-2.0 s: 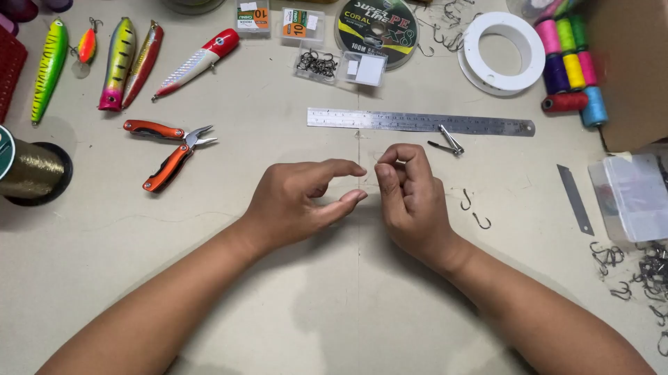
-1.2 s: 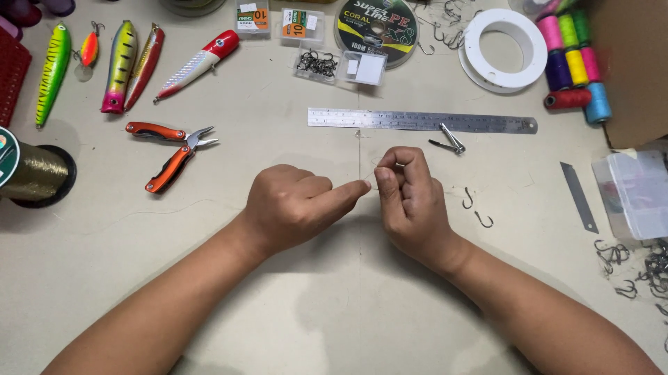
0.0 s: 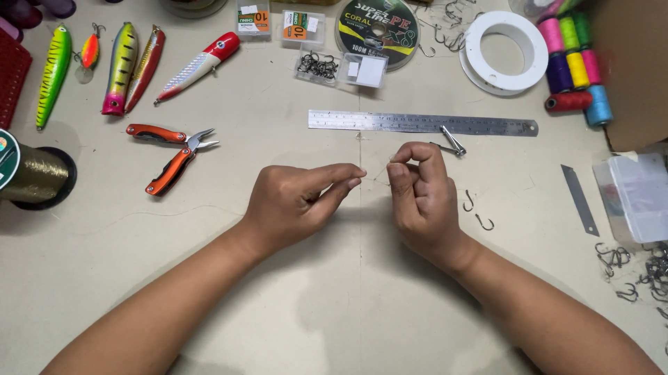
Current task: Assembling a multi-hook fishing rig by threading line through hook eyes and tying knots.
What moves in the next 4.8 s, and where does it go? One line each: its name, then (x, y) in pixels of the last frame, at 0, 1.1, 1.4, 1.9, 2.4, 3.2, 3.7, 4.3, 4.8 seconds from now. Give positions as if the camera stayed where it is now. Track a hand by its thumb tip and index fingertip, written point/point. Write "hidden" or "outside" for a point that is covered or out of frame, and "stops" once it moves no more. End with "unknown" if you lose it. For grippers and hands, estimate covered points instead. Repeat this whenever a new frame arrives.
left hand: (347, 179)/(360, 176) (342, 174)/(351, 169) (342, 176)/(352, 167) (334, 169)/(344, 163) (330, 168)/(316, 186) (330, 164)/(287, 195) (318, 150)/(281, 179) (321, 137)/(326, 169) (334, 150)/(332, 181)
right hand: (398, 166)/(393, 161) (372, 176)/(373, 166) (371, 176)/(369, 176) (379, 175)/(375, 176) (377, 170)/(369, 171) (374, 182)/(397, 202) (366, 176)/(390, 197) (355, 183)/(382, 203) (360, 182)/(382, 205)

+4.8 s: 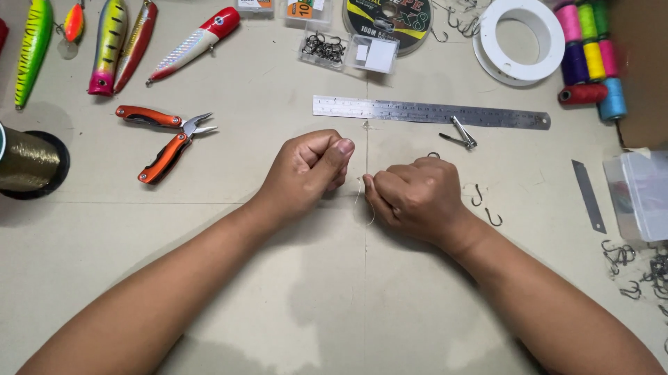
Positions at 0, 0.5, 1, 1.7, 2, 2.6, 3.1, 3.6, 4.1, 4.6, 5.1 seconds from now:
fishing line rig with hooks: (476, 196) (479, 200) (484, 204) (485, 204) (423, 206) (431, 191) (415, 200) (386, 162) (467, 196) (465, 195) (462, 189)
metal nail clipper: (461, 134) (461, 134) (461, 134) (461, 134) (459, 134) (453, 133) (405, 109) (399, 120) (379, 142) stops
left hand: (347, 141)/(343, 174) (296, 103)/(310, 133) (340, 169)/(369, 143) (355, 165)/(358, 162) (353, 157)/(358, 152) (346, 157)/(351, 157) (337, 148)/(340, 148) (336, 146)/(339, 146) (341, 148)/(341, 150) (343, 148)/(344, 150) (340, 149)/(346, 148)
right hand: (372, 176)/(394, 200) (366, 182)/(390, 199) (370, 184)/(386, 196) (377, 172)/(369, 159) (425, 149)/(418, 110) (460, 148)/(455, 134) (412, 113)/(433, 83) (394, 133)/(412, 97) (373, 159)/(392, 126) (364, 161)/(383, 128) (370, 162)/(386, 125)

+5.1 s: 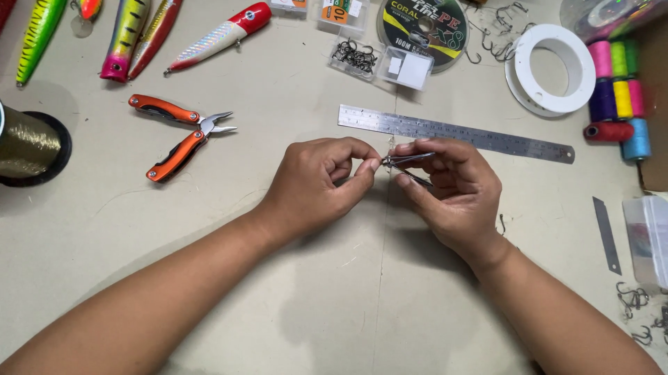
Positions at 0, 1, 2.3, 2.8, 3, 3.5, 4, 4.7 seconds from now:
fishing line rig with hooks: (501, 222) (503, 221) (468, 220) (460, 211) (465, 209) (472, 216) (470, 221) (455, 229)
metal nail clipper: (406, 162) (405, 163) (555, 188) (568, 199) stops
left hand: (370, 165)/(376, 164) (371, 165)/(377, 162) (374, 164)/(369, 169) (345, 163)/(374, 162) (342, 172)/(372, 164) (355, 178)/(372, 177) (374, 192)/(373, 187) (373, 190)/(377, 186)
right hand: (399, 181)/(422, 144) (404, 176)/(415, 154) (560, 202)/(554, 180) (523, 222)/(519, 222) (541, 231)/(535, 222) (557, 228)/(551, 219) (546, 228)/(537, 222) (394, 181)/(387, 165)

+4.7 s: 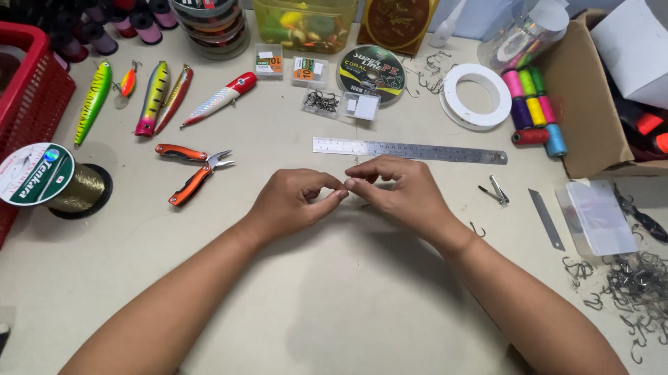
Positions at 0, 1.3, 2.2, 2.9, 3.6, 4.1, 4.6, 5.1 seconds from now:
fishing line rig with hooks: (402, 214) (420, 200) (425, 202) (422, 205) (369, 201) (365, 205) (361, 205) (360, 205)
small black fishing hook: hidden hidden hidden (320, 132) (326, 162) (324, 156) stops
left hand: (339, 192)/(342, 190) (303, 125)/(305, 123) (323, 90)/(330, 97) (311, 126)/(314, 116) (317, 173)/(322, 167) (316, 159)/(319, 148) stops
right hand: (351, 182)/(346, 172) (331, 179)/(325, 175) (330, 181)/(327, 186) (336, 175)/(330, 168) (338, 167)/(335, 161) (337, 168)/(336, 161) (336, 181)/(335, 181) (334, 181)/(336, 185)

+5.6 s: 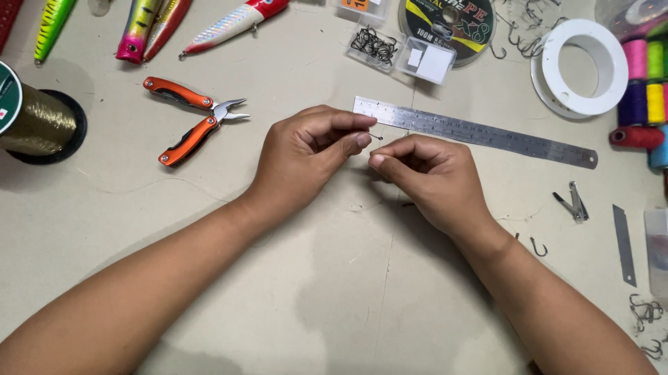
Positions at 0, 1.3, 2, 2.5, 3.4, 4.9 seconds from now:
fishing line rig with hooks: (409, 204) (440, 209) (426, 204) (413, 204) (418, 201) (408, 206)
small black fishing hook: (375, 136) (386, 154) (387, 155) (381, 150) (379, 146) (379, 160)
left hand: (365, 136)/(370, 118) (373, 151)/(380, 141) (372, 152)/(379, 141) (368, 150)/(376, 139) (366, 146)/(374, 134) (374, 161)/(377, 149)
right hand: (377, 161)/(375, 156) (415, 144)/(414, 125) (400, 148)/(402, 131) (390, 158)/(389, 142) (395, 158)/(405, 111) (383, 173)/(397, 128)

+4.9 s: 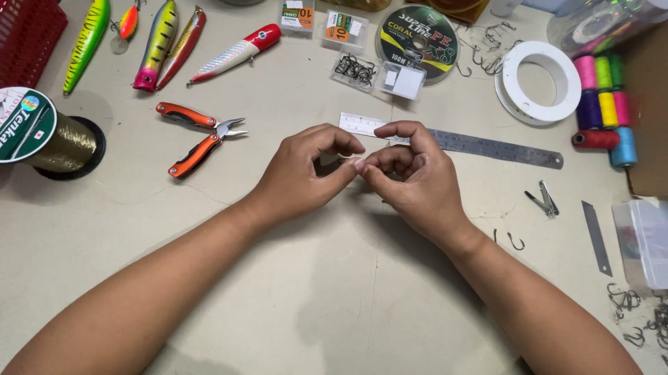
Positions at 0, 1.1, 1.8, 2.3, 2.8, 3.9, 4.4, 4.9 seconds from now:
fishing line rig with hooks: (388, 202) (385, 201) (388, 201) (392, 202) (387, 199) (379, 188) (374, 190) (386, 198)
small black fishing hook: (361, 164) (357, 165) (362, 167) (363, 165) (357, 160) (350, 150) (354, 155) (356, 155)
left hand: (356, 164)/(358, 154) (350, 155)/(353, 156) (356, 171)/(374, 152) (353, 167)/(354, 163) (353, 163)/(349, 160) (343, 150)/(346, 151) (349, 158)/(355, 157) (348, 156)/(352, 154)
right hand: (366, 175)/(375, 136) (365, 174)/(375, 136) (371, 170)/(378, 133) (370, 173)/(379, 133) (373, 164)/(383, 121) (379, 164)/(395, 166) (360, 163)/(361, 156) (370, 157)/(369, 149)

